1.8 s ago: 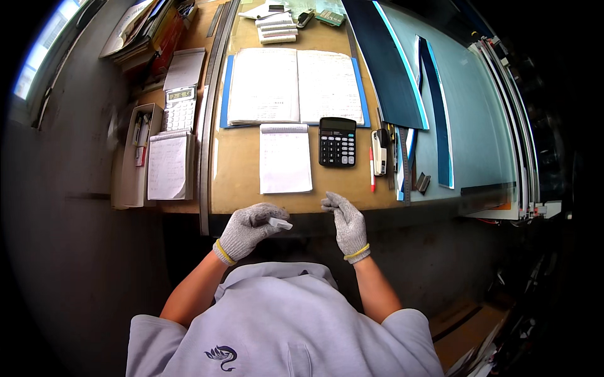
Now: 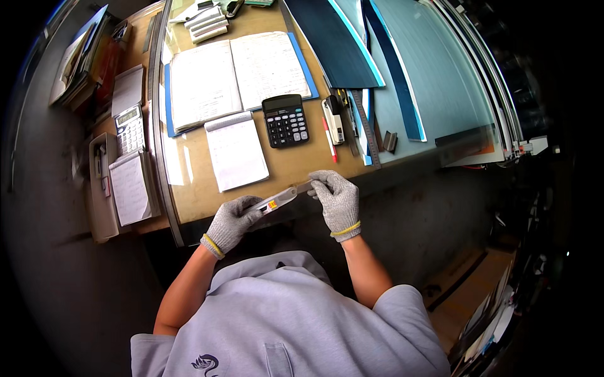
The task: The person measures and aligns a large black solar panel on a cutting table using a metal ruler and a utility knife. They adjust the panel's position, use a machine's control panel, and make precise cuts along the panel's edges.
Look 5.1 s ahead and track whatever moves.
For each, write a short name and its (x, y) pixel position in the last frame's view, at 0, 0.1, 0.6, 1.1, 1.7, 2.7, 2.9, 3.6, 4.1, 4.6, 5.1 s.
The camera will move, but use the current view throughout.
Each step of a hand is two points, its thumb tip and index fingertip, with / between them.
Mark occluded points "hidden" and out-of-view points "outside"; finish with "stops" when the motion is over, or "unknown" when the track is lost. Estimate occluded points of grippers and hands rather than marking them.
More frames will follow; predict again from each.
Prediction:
clear plastic blade case with yellow label: (274, 204) (272, 204) (283, 209) (275, 204) (250, 217) hidden hidden hidden hidden hidden hidden
clear plastic blade case with yellow label: hidden hidden hidden hidden hidden hidden hidden (107, 155) (89, 164) (266, 193) (273, 198)
snap-off utility knife blade: (304, 187) (314, 176) (290, 183) (290, 193) hidden hidden hidden hidden hidden hidden hidden
left hand: (262, 211)/(261, 204) (261, 212)/(261, 207) (271, 213)/(271, 210) (264, 211)/(263, 203) (253, 221)/(256, 205) (11, 167)/(13, 171) unknown
right hand: (317, 180)/(314, 173) (323, 173)/(322, 165) (302, 179)/(299, 171) (300, 189)/(296, 181) (293, 191)/(287, 176) (308, 187)/(312, 187) (309, 186)/(315, 185) (313, 189)/(318, 190) (299, 186)/(303, 189) (295, 144)/(277, 151) (299, 185)/(293, 184)

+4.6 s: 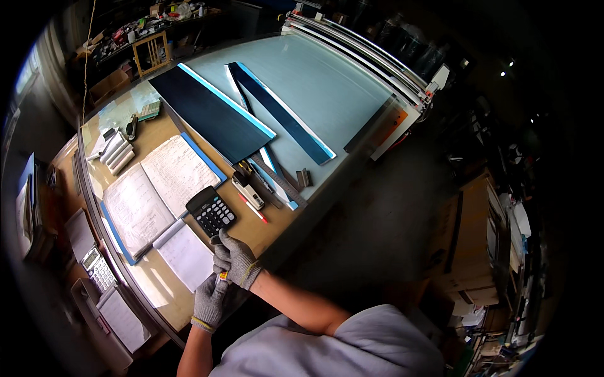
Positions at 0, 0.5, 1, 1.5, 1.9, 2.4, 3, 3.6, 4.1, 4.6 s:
clear plastic blade case with yellow label: (223, 276) (231, 278) (229, 291) (221, 286) (220, 291) (198, 295) (88, 303) hidden hidden hidden
long dark snap-off utility knife blade: hidden hidden (240, 271) (237, 262) (229, 220) (182, 274) (227, 246) (251, 239) (361, 184) (419, 175)
left hand: (224, 279)/(228, 285) (229, 290)/(222, 282) (225, 309)/(218, 292) (218, 307)/(214, 289) (211, 302)/(223, 296) (197, 302)/(200, 297) (89, 308)/(86, 306) (177, 269)/(167, 257) (348, 194)/(347, 192) (382, 175)/(379, 174)
right hand: (223, 229)/(212, 242) (245, 257)/(241, 259) (243, 269)/(244, 264) (244, 255)/(245, 252) (234, 219)/(228, 222) (191, 256)/(184, 260) (244, 244)/(240, 246) (273, 232)/(270, 235) (377, 187)/(371, 186) (426, 174)/(424, 173)

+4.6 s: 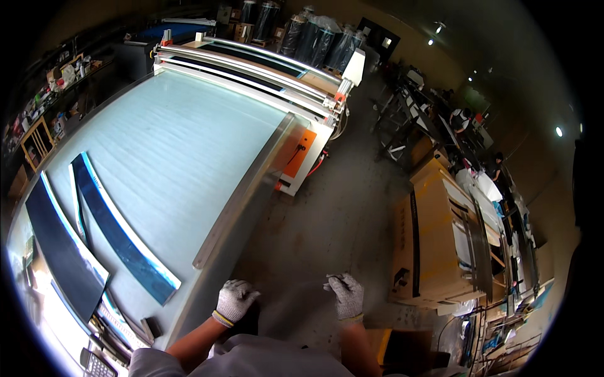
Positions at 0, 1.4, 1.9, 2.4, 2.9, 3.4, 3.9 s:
long dark snap-off utility knife blade: (318, 286) (331, 101) hidden hidden hidden hidden hidden
left hand: (257, 293)/(253, 291) (267, 186)/(260, 167) (256, 194)/(251, 173) unknown
right hand: (331, 280)/(327, 278) (332, 98)/(332, 97) (329, 95)/(330, 93) (328, 94)/(328, 93) (328, 99)/(327, 99) (324, 104)/(322, 103) (345, 110)/(346, 106)

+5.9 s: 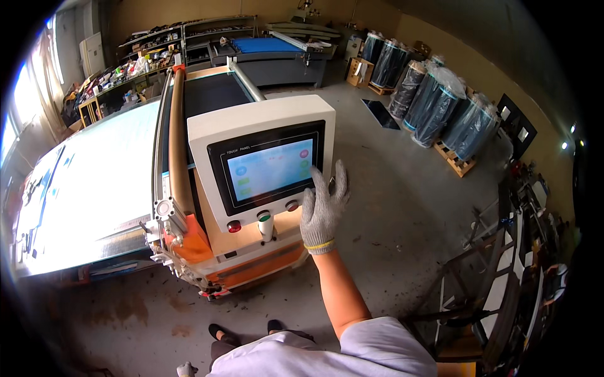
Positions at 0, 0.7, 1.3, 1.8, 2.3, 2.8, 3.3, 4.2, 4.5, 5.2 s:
left hand: (187, 358)/(193, 366) (179, 362)/(186, 370) (157, 344)/(159, 351) (135, 366)/(140, 371) (137, 376)/(140, 376) (84, 320)/(86, 323) (67, 258)/(60, 250) (60, 267)/(58, 263) stops
right hand: (308, 191)/(315, 168) (232, 292)/(236, 284) (192, 301)/(201, 300) (117, 304)/(127, 308) (98, 267)/(104, 266) (112, 249)/(113, 238) (109, 249)/(110, 238) (101, 258)/(102, 246) stops

